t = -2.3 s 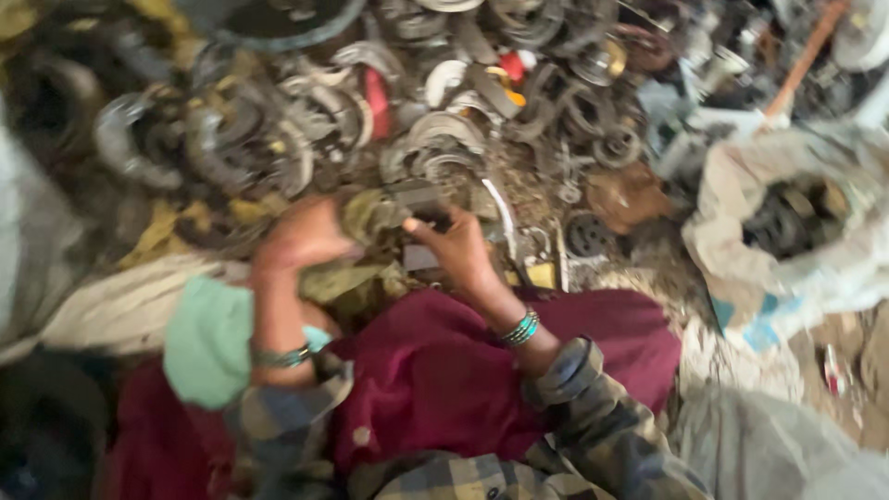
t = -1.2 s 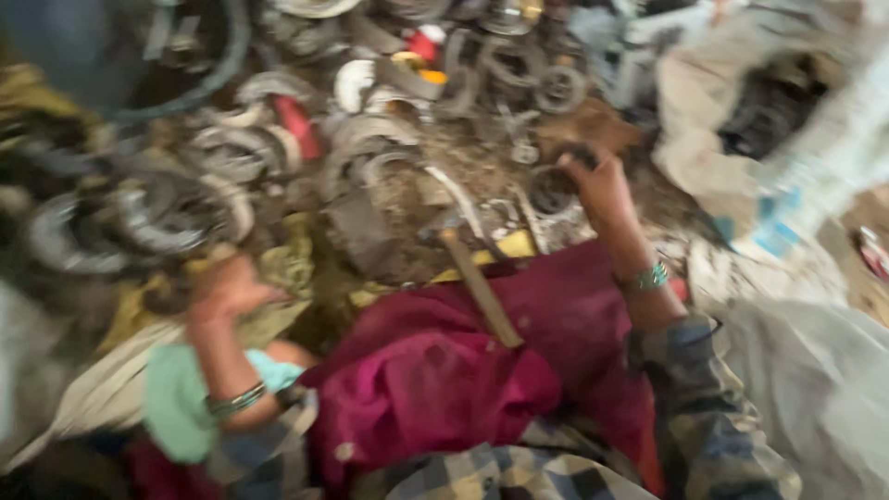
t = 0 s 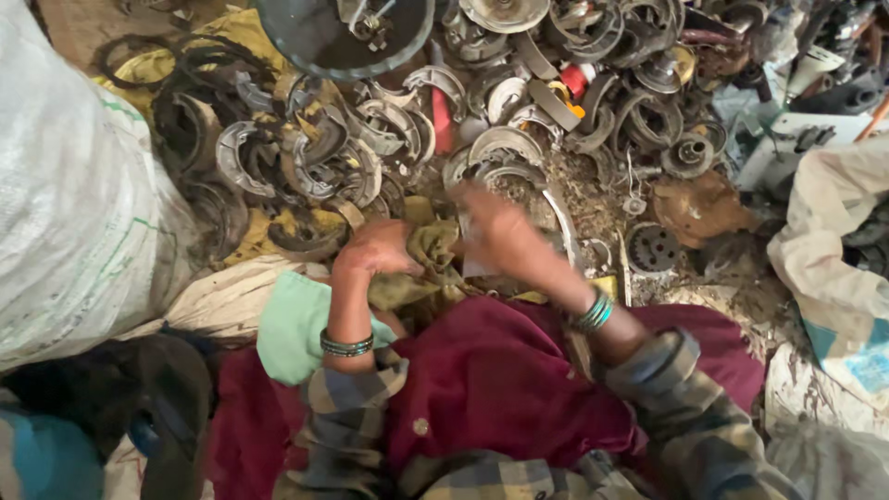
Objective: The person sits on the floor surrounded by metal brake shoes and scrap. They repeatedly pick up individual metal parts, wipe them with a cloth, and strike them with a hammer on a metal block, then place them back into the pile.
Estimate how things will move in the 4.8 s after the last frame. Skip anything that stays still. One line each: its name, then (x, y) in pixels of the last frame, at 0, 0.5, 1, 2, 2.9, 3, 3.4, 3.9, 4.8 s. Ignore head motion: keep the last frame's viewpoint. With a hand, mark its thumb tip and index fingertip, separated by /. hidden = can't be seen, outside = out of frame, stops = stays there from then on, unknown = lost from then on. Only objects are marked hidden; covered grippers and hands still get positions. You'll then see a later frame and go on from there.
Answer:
olive-yellow dotted cloth: (431, 257) (460, 299) (448, 304) (456, 304) (534, 272) (576, 259) (559, 254) (515, 241) (559, 275)
worn grey brake shoe: (429, 215) (413, 210) (252, 151) hidden hidden hidden hidden hidden hidden
curved aluminium brake shoe: (301, 167) (301, 167) (301, 167) (305, 172) (524, 219) (567, 216) (572, 212) (512, 179) (579, 256)
left hand: (418, 277)/(401, 253) (439, 227)/(428, 200) (280, 161)/(262, 142) (331, 193)/(298, 173) (558, 241)/(536, 217) (573, 253)/(537, 215) (599, 285)/(589, 253) (515, 249)/(517, 222) (549, 318)/(566, 240)
right hand: (448, 244)/(449, 188) (506, 333)/(500, 287) (504, 345)/(501, 295) (508, 341)/(499, 290) (526, 266)/(564, 240) (557, 268)/(607, 239) (587, 282)/(562, 249) (574, 255)/(542, 246) (601, 281)/(598, 303)

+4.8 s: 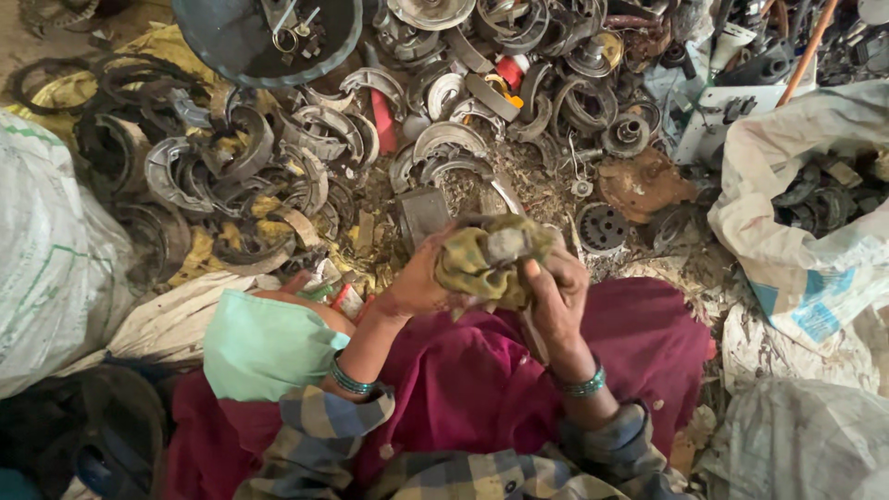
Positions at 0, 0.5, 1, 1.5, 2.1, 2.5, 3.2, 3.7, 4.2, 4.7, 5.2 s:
olive-yellow dotted cloth: (486, 264) (468, 246) (382, 242) (374, 235) (374, 242) (385, 241) (379, 243) (389, 243) (389, 239) (394, 237) (398, 235)
wooden-handled hammer: (533, 331) (533, 331) (533, 331) (533, 331) (533, 331) hidden hidden (479, 299) (483, 307) (432, 286) (468, 279)
grey metal block: (424, 215) (424, 215) (424, 215) (424, 215) (407, 232) (415, 227) (414, 227) (425, 232) stops
curved aluminium brake shoe: (506, 243) (490, 213) (404, 211) (395, 215) (388, 220) (405, 226) (396, 228) (402, 225) (403, 223) (407, 222) (410, 220)
left hand: (475, 305)/(489, 228) (485, 272)/(473, 205) (385, 261)/(377, 218) (374, 255)/(361, 230) (381, 249)/(375, 227) (393, 246)/(386, 235) (383, 250)/(373, 232) (385, 262)/(368, 250) (383, 258)/(370, 250) stops
right hand: (528, 265)/(531, 287) (503, 258)/(509, 226) (419, 354)/(407, 298) (477, 291)/(477, 249) (420, 226)/(420, 232) (439, 210)/(436, 227) (440, 205)/(429, 220) (497, 282)/(507, 272) (485, 289)/(484, 291) (465, 283)/(487, 263) (560, 253)/(550, 227)

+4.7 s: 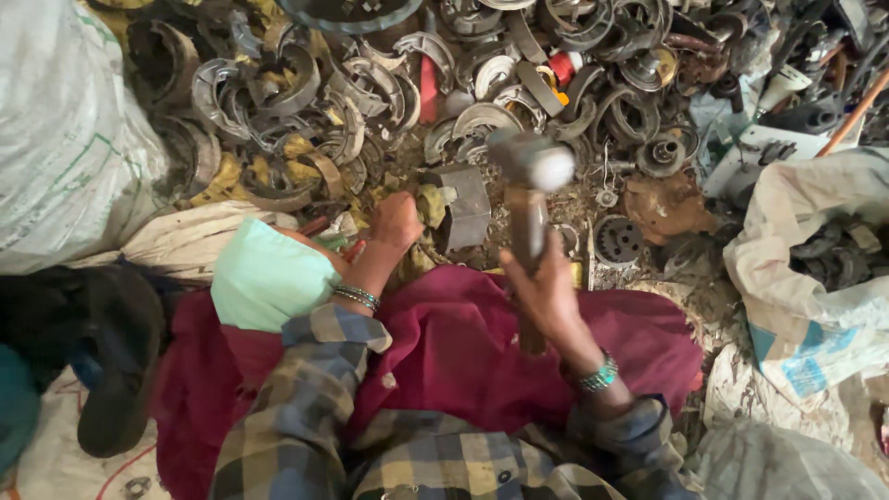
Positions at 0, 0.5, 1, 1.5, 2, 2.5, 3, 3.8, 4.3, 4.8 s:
wooden-handled hammer: (529, 222) (667, 176) (480, 213) (451, 244) (765, 196) (727, 131) (500, 188) (637, 156) (488, 225) (676, 158)
right hand: (505, 257)/(528, 243) (628, 229)/(619, 206) (525, 224)/(526, 226) (497, 241)/(511, 232) (714, 182)/(751, 164) (668, 188)/(664, 190) (536, 228)/(537, 235) (655, 196)/(626, 204) (516, 236)/(526, 239) (591, 191)/(613, 172)

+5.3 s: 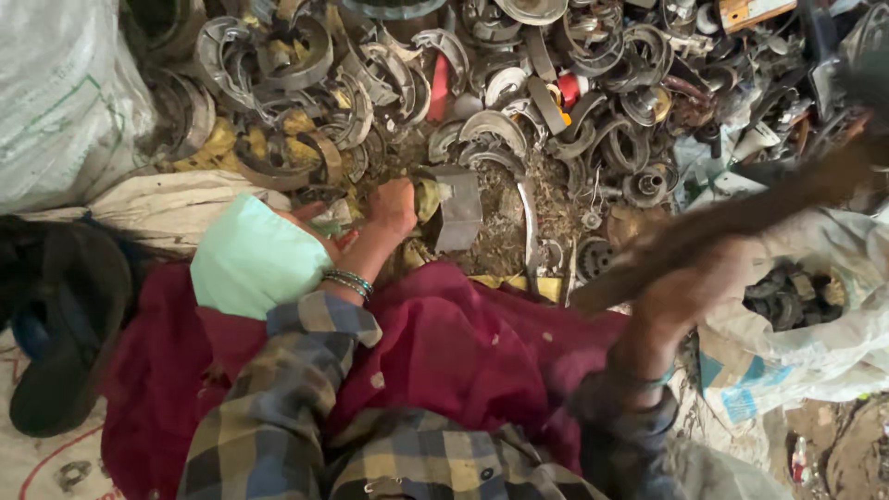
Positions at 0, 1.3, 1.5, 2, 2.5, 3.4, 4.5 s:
wooden-handled hammer: (757, 211) (612, 219) (781, 256) (572, 223) (495, 235) (544, 219) (771, 250)
right hand: (742, 226)/(686, 207) (609, 240)/(596, 237) (722, 257)/(741, 230) (574, 236)/(558, 245) (498, 249)/(514, 244) (540, 242)/(529, 254) (780, 251)/(778, 203)

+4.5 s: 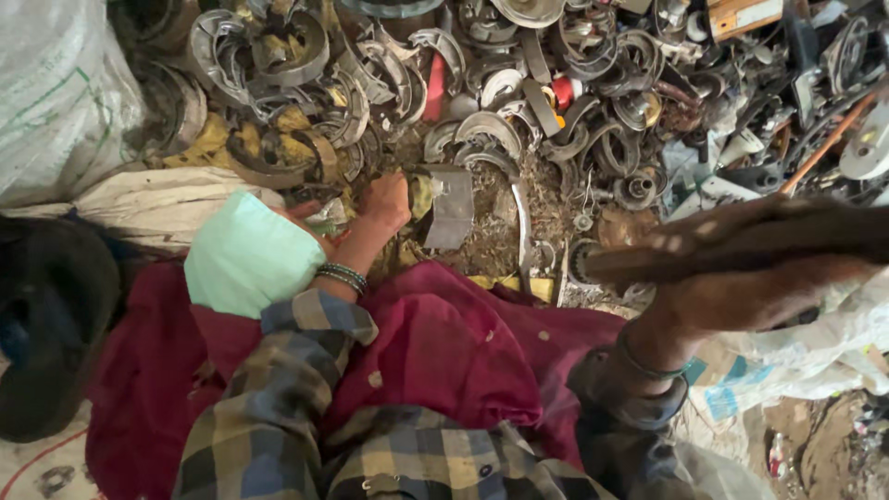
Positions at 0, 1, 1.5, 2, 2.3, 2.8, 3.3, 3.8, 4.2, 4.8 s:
wooden-handled hammer: (764, 247) (496, 227) (510, 274) (514, 256) stops
curved aluminium brake shoe: (435, 186) (433, 186) (437, 186) (439, 185) (444, 183) (438, 185) (435, 181) (451, 202) (454, 204) (435, 182)
dark brake lining piece: hidden hidden hidden (440, 256) (426, 257) (429, 258) (737, 287) hidden hidden hidden
left hand: (396, 200)/(400, 195) (391, 206)/(392, 197) (394, 198)/(396, 193) (389, 195)/(393, 190) (392, 192)/(396, 188) (386, 196)/(389, 188) (390, 199)/(385, 185) (413, 212)/(416, 192) (433, 217)/(438, 188) (395, 204)/(393, 178)
right hand: (774, 249)/(771, 202) (512, 245)/(510, 250) (511, 273)/(505, 288) (454, 269)/(441, 255) (432, 275)/(425, 261) (424, 273)/(422, 265) (740, 270)/(738, 269) (497, 217)/(480, 212) (475, 205)/(464, 207) (444, 262)/(438, 257)

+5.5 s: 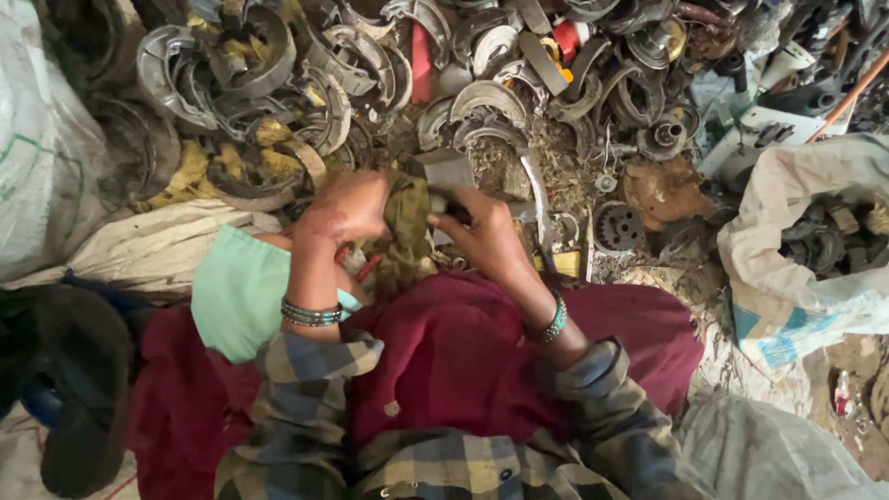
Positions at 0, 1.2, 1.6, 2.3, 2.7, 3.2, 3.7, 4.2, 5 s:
olive-yellow dotted cloth: (406, 218) (452, 213) (489, 251) (422, 286) (421, 285) (422, 287) (450, 282) (507, 247) (596, 261)
curved aluminium brake shoe: (435, 203) hidden hidden (104, 69) hidden hidden hidden hidden hidden
silver brake shoe: (161, 74) (161, 74) (161, 74) (161, 74) (164, 64) (215, 68) (363, 104) (486, 207) (629, 214)
left hand: (389, 233)/(395, 191) (430, 231)/(441, 198) (479, 290)/(492, 250) (133, 70)/(120, 56) (185, 83)/(152, 89) (232, 87)/(210, 62) (367, 111)/(346, 86) (502, 203)/(492, 192) (495, 312)/(489, 274)
right hand: (433, 219)/(435, 187) (663, 239)/(668, 218) (475, 279)/(490, 230) (443, 320)/(429, 279) (446, 316)/(428, 278) (441, 318)/(427, 277) (454, 303)/(457, 263) (479, 265)/(520, 225) (620, 236)/(642, 227)

